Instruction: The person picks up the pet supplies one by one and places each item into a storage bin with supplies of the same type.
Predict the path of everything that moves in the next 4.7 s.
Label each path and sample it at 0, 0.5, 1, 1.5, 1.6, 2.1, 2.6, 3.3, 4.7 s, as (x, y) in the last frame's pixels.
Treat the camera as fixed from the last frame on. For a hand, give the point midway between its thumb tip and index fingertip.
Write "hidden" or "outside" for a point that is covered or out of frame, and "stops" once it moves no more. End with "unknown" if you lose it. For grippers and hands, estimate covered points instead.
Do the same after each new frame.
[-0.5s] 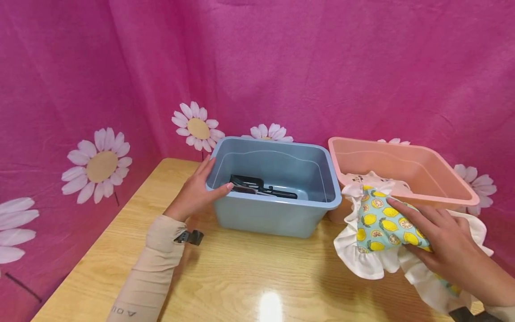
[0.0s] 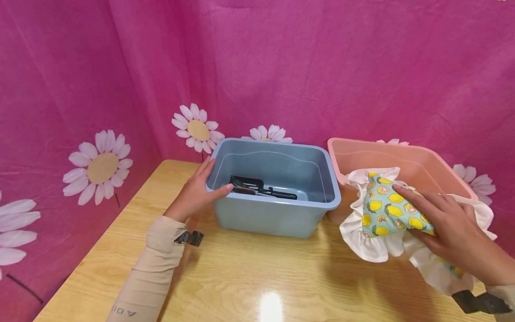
lemon-print pillow with white ruffles: (414, 219) (415, 204) (414, 187) (407, 172) (407, 170) (404, 160) (395, 157) (383, 163) (377, 168)
right hand: (398, 208) (396, 194) (394, 182) (386, 168) (387, 166) (383, 159) (374, 159) (365, 163) (366, 167)

